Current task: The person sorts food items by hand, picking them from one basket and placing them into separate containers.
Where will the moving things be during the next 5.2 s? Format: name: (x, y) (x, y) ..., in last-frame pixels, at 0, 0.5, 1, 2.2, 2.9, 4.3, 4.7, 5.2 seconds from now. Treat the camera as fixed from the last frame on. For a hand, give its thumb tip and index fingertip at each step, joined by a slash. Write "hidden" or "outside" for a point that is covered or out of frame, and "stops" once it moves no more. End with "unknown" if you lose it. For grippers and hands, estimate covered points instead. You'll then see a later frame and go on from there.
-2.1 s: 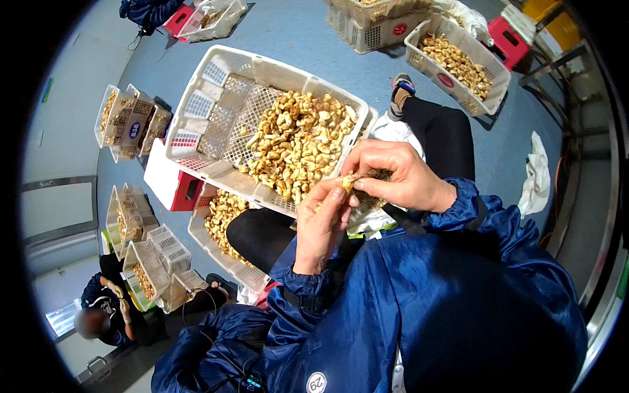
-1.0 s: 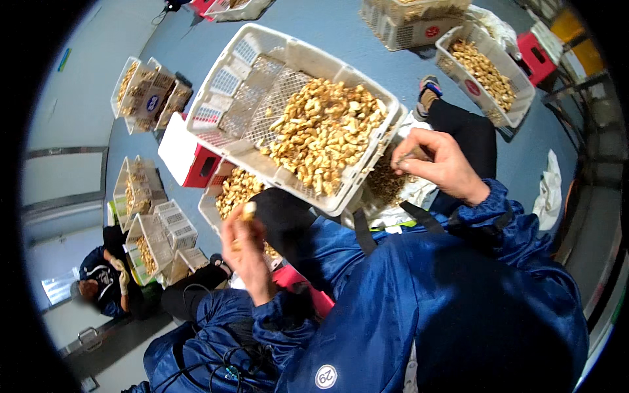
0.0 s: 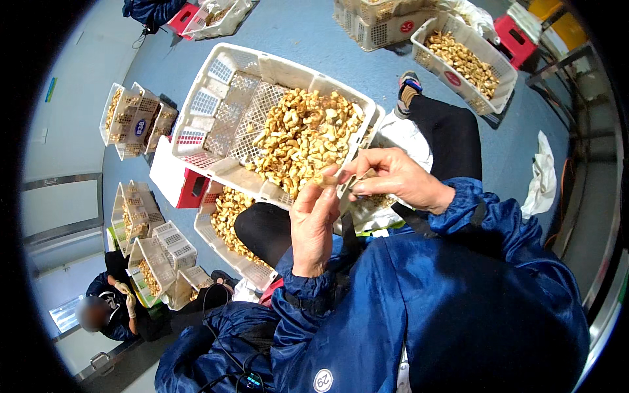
pale ginger piece: (329, 179) (338, 181) (344, 185) (344, 191) (347, 198) hidden hidden hidden
left hand: (330, 187)/(333, 169) (331, 187)/(335, 173) (340, 191)/(335, 176) (345, 198)/(340, 184) (349, 207)/(343, 193) (342, 195)/(340, 175) (343, 195)/(332, 185) (349, 199)/(339, 191)
right hand: (355, 187)/(362, 187) (363, 189)/(372, 184) (360, 183)/(376, 182) (364, 191)/(366, 188) (362, 185)/(374, 184) (354, 183)/(362, 179) (354, 185)/(364, 184) (358, 176)/(369, 178)

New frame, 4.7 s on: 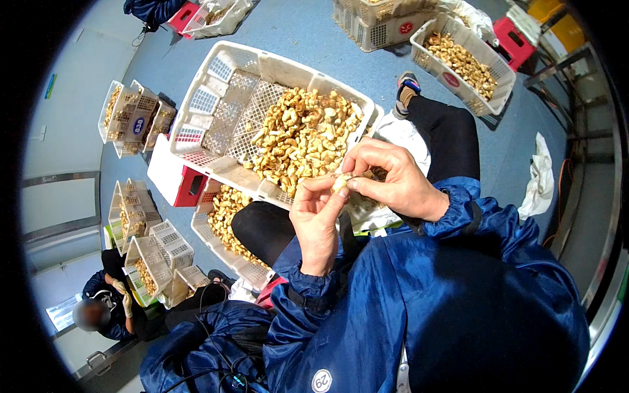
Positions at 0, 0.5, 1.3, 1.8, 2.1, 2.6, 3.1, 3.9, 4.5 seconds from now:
small metal paring knife: (353, 176) (357, 177) hidden hidden (359, 178) (353, 177) (403, 150) (365, 137) (368, 164)
pale ginger piece: (340, 183) (348, 184) (352, 188) (347, 187) (350, 185) (339, 194) hidden hidden hidden
pale ginger piece: hidden hidden hidden hidden hidden hidden hidden (348, 147) (357, 176)
left hand: (343, 191)/(331, 182) (349, 195)/(339, 187) (343, 192)/(347, 181) (346, 192)/(346, 183) (349, 195)/(341, 187) (328, 205)/(329, 198) (310, 163)/(306, 158) (350, 153)/(351, 144) (356, 183)/(353, 171)
right hand: (354, 181)/(364, 180) (358, 172)/(370, 174) (366, 189)/(376, 187) (364, 184)/(376, 185) (362, 183)/(376, 182) (359, 174)/(365, 175) (392, 159)/(397, 156) (371, 140)/(375, 138) (369, 170)/(377, 170)

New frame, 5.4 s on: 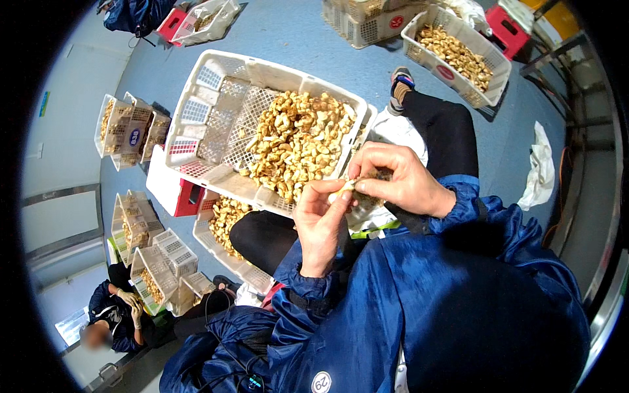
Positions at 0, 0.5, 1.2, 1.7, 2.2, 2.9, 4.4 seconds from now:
small metal paring knife: hidden hidden (394, 157) (394, 148) (344, 159) (356, 165) (356, 174)
pale ginger piece: hidden hidden hidden hidden (315, 162) (352, 185) (347, 188)
pale ginger piece: hidden hidden hidden hidden (316, 185) (344, 217) (327, 202)
left hand: (348, 194)/(342, 185) (346, 199)/(345, 191) (324, 159)/(309, 156) (294, 152)/(295, 146) (312, 169)/(313, 153) (339, 186)/(348, 174) (352, 196)/(339, 183)
right hand: (363, 183)/(369, 182) (359, 184)/(361, 182) (391, 163)/(394, 159) (391, 155)/(398, 151) (350, 162)/(358, 160) (361, 169)/(367, 164) (359, 176)/(363, 176)

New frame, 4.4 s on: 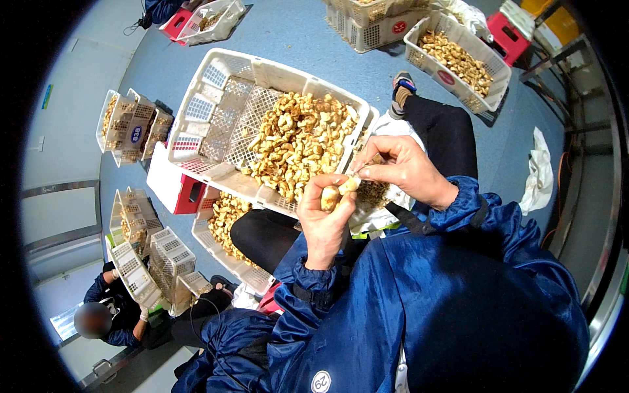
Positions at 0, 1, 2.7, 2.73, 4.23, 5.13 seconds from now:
small metal paring knife: (358, 171) (365, 172) (355, 189) (356, 189) hidden (337, 193)
pale ginger piece: (349, 185) (352, 186) (322, 190) (329, 189) (337, 190) hidden
pale ginger piece: (329, 198) (331, 198) (338, 208) (342, 209) (332, 208) (283, 216)
left hand: (353, 193)/(341, 180) (355, 194)/(348, 181) (322, 200)/(318, 169) (324, 199)/(321, 169) (321, 187)/(333, 190) (279, 228)/(278, 205)
right hand: (361, 173)/(364, 174) (368, 180)/(377, 179) (366, 192)/(376, 187) (365, 193)/(375, 189) (352, 181)/(359, 183) (342, 196)/(348, 191)

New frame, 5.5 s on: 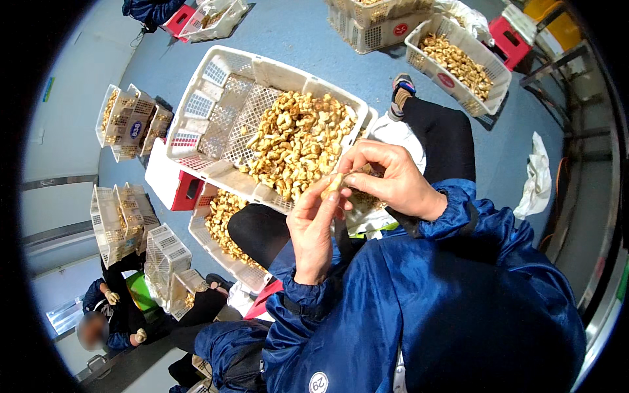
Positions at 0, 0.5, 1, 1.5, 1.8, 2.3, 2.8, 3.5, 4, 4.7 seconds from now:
small metal paring knife: (349, 174) (347, 175) (346, 177) (350, 174) (349, 177) (349, 181) (349, 179) (350, 177) (372, 180) (395, 147)
pale ginger piece: (334, 184) (326, 187) (333, 181) (339, 186) (339, 188) (343, 189) (331, 191) (336, 192) (222, 234) hidden
left hand: (333, 195)/(333, 177) (323, 192)/(323, 178) (329, 191)/(336, 179) (334, 193)/(338, 181) (335, 196)/(334, 183) (334, 200)/(335, 189) (336, 194)/(334, 183) (341, 196)/(335, 186) (235, 232)/(222, 223) (290, 155)/(288, 158)
right hand: (350, 181)/(360, 181) (351, 190)/(358, 188) (351, 182)/(361, 180) (354, 182)/(360, 179) (354, 183)/(358, 179) (352, 180)/(355, 179) (354, 190)/(365, 186) (352, 180)/(358, 179) (376, 186)/(388, 180) (393, 152)/(401, 148)

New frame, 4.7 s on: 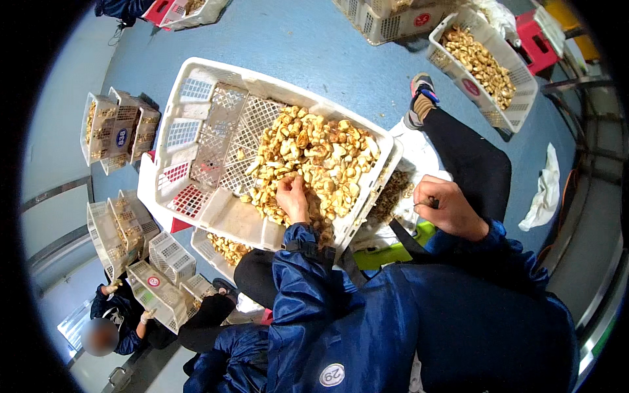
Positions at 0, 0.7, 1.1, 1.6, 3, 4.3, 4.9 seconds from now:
small metal paring knife: (425, 202) (413, 205) (364, 245) hidden hidden (410, 213) (411, 196)
long pale ginger piece: hidden hidden (334, 230) (363, 277) (370, 300) hidden hidden
left hand: (296, 175)/(294, 176) (272, 184)/(271, 179) (326, 233)/(338, 211) (370, 274)/(370, 261) (376, 295)/(371, 286) (264, 187)/(249, 174) (286, 165)/(277, 160)
right hand: (421, 208)/(430, 206) (406, 211)/(415, 208) (373, 251)/(384, 248) (386, 279)/(394, 275) (392, 300)/(399, 296) (402, 221)/(402, 217) (407, 202)/(410, 201)

